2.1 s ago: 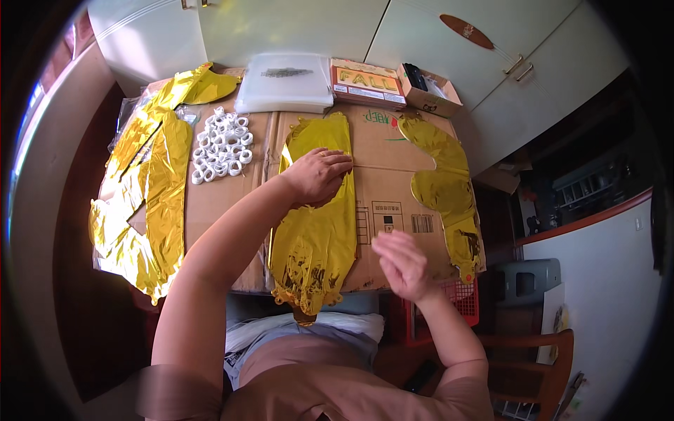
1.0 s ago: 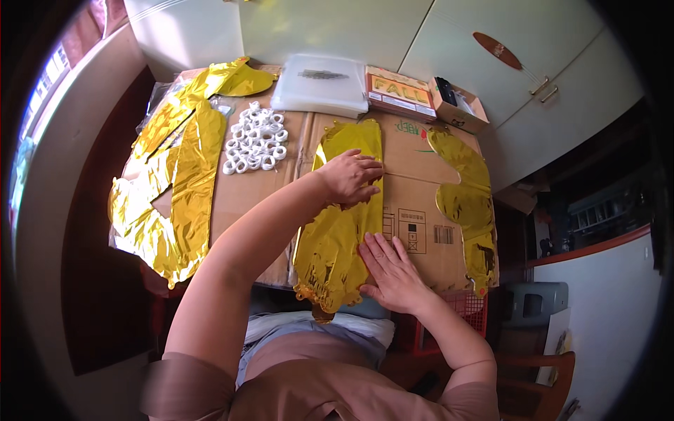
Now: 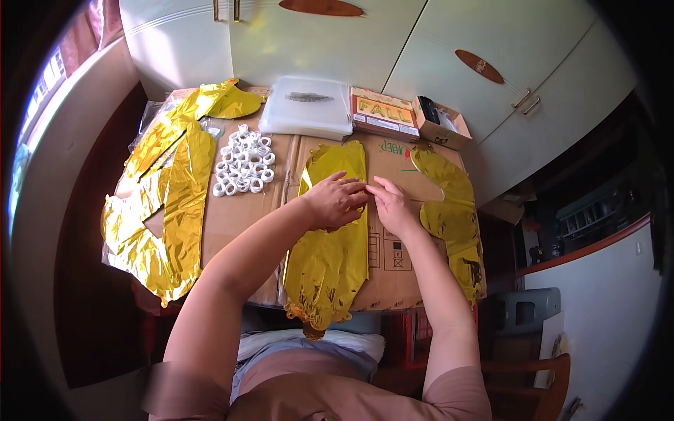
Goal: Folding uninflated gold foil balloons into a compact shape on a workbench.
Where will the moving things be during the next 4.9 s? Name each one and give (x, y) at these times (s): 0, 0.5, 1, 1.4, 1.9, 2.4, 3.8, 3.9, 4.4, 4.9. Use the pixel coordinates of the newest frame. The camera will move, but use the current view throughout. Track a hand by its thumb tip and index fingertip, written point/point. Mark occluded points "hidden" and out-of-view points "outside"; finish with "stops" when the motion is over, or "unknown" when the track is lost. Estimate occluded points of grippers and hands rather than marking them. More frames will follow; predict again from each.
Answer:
long folded gold foil balloon bundle: (329, 240) (329, 240) (329, 240) (329, 240) (329, 240) (329, 235) (329, 237) (329, 242) (327, 276) (330, 296)
left hand: (359, 215)/(368, 195) (358, 216)/(367, 199) (358, 215)/(367, 197) (361, 215)/(365, 194) (332, 167)/(333, 164) (303, 207)/(307, 185) (301, 314)/(314, 300) (303, 319)/(315, 305) (298, 298)/(324, 280) (305, 309)/(345, 284)
right hand: (378, 195)/(369, 185) (380, 198)/(368, 184) (379, 188)/(372, 177) (366, 215)/(369, 200) (365, 217)/(368, 203) (361, 209)/(363, 191) (343, 311)/(338, 302) (343, 315)/(338, 306) (350, 343)/(344, 333) (354, 358)/(350, 349)

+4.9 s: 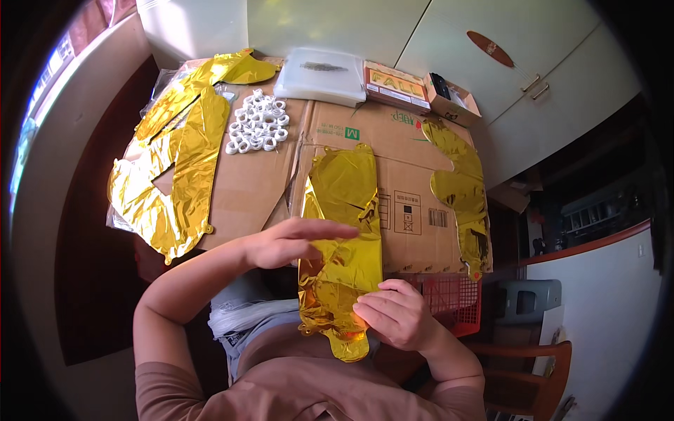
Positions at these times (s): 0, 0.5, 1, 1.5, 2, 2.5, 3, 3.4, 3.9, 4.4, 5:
long folded gold foil balloon bundle: (341, 248) (338, 253) (337, 239) (336, 250) (337, 251) (344, 237) (343, 201) (343, 199) (341, 195) (340, 197) (336, 196)
left hand: (315, 261)/(357, 238) (365, 246)/(376, 249) (334, 236)/(353, 225) (325, 245)/(372, 242) (326, 246)/(354, 243) (325, 248)/(355, 245) (325, 248)/(341, 242) (323, 231)/(339, 228) (328, 240)/(348, 234) (293, 224)/(316, 209) (319, 270)/(336, 228)
right hand: (364, 317)/(360, 306) (365, 315)/(362, 302) (371, 301)/(368, 285) (360, 319)/(353, 305) (362, 320)/(355, 308) (377, 253)/(376, 245) (356, 167)/(370, 179) (351, 162)/(355, 172) (354, 159)/(354, 168) (352, 163)/(359, 172) (347, 160)/(357, 165)

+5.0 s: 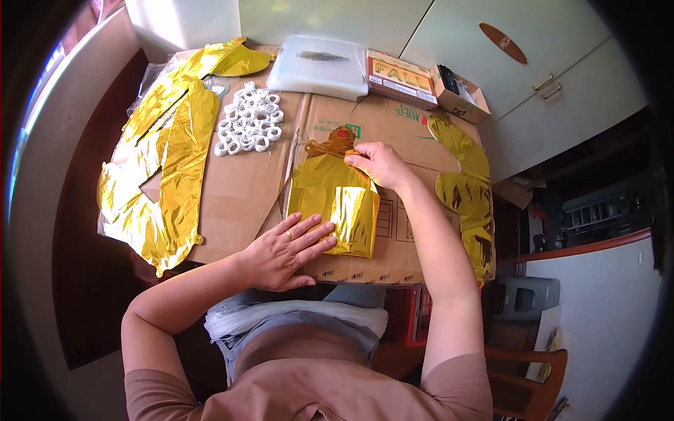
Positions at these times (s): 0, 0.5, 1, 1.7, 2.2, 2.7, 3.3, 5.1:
long folded gold foil balloon bundle: (334, 200) (335, 201) (336, 202) (340, 210) (341, 214) (341, 213) (338, 211) (335, 208)
right hand: (346, 160)/(357, 164) (381, 239)/(383, 236) (363, 256)/(367, 257) (361, 264)/(367, 271) (361, 269)/(374, 276) (367, 262)/(380, 267) (369, 220)/(374, 225) (365, 253)/(363, 227)

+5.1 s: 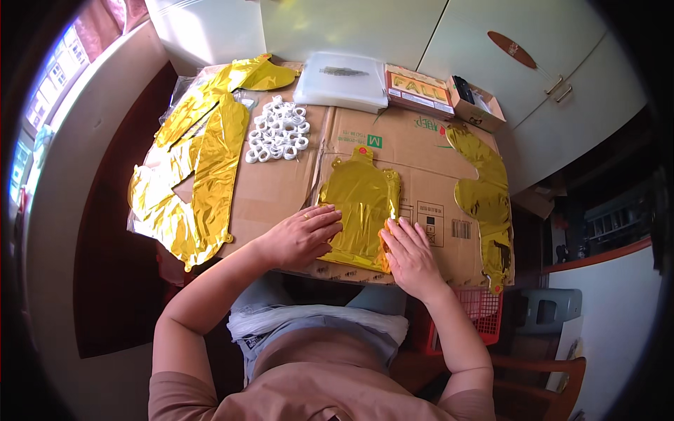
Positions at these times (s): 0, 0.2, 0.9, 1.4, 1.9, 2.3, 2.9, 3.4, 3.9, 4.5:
long folded gold foil balloon bundle: (359, 213) (360, 211) (361, 213) (359, 213) (361, 214) (359, 213) (357, 224) (356, 254) (354, 259) (351, 259)
right hand: (387, 256)/(385, 232) (373, 263)/(380, 227) (392, 255)/(400, 223) (383, 273)/(381, 241) (390, 272)/(389, 246) (384, 288)/(386, 266) (378, 287)/(377, 263) (392, 303)/(388, 290) (394, 279)/(388, 270) (393, 281)/(391, 272)

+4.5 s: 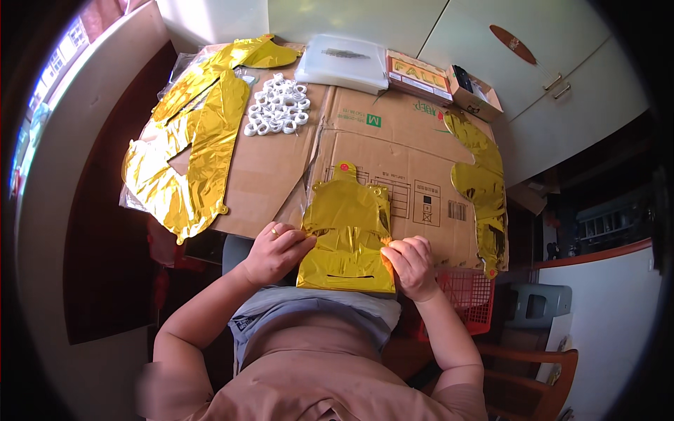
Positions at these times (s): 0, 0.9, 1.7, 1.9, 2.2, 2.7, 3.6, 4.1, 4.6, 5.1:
long folded gold foil balloon bundle: (347, 234) (346, 222) (346, 209) (345, 217) (345, 222) (346, 226) (350, 209) stops
left hand: (302, 250)/(313, 240) (303, 243)/(307, 237) (299, 234)/(302, 229) (302, 239)/(306, 233) (304, 242)/(308, 234) (301, 240)/(307, 234) (303, 231)/(297, 227) (304, 232)/(296, 232) stops
right hand: (389, 258)/(387, 248) (390, 244)/(394, 241) (387, 244)/(392, 238) (388, 244)/(389, 238) (387, 245)/(387, 239) (389, 247)/(389, 241) (383, 240)/(387, 232) (381, 241)/(387, 241) (381, 232)/(392, 240) (383, 240)/(393, 235)

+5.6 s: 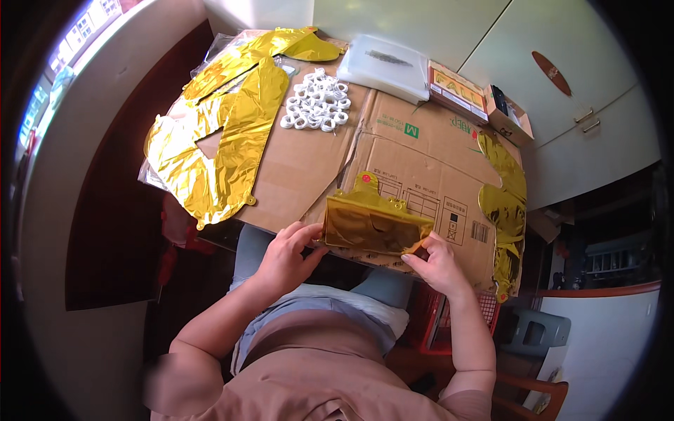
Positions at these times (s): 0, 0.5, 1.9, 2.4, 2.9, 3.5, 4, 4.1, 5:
long folded gold foil balloon bundle: (375, 222) (365, 249) (365, 251) (360, 250) (361, 251) (382, 261) (382, 262) (384, 262) (379, 265)
left hand: (323, 250)/(323, 228) (315, 253)/(317, 229) (339, 287)/(347, 277) (335, 285)/(342, 274) (338, 283)/(346, 276) (351, 288)/(356, 286) (338, 276)/(338, 266) (338, 276)/(339, 264) (342, 270)/(343, 271)
right hand: (407, 256)/(416, 252) (407, 266)/(405, 255) (399, 275)/(400, 285) (396, 273)/(398, 274) (399, 271)/(410, 265) (412, 281)/(405, 276) (410, 283)/(403, 277) stops

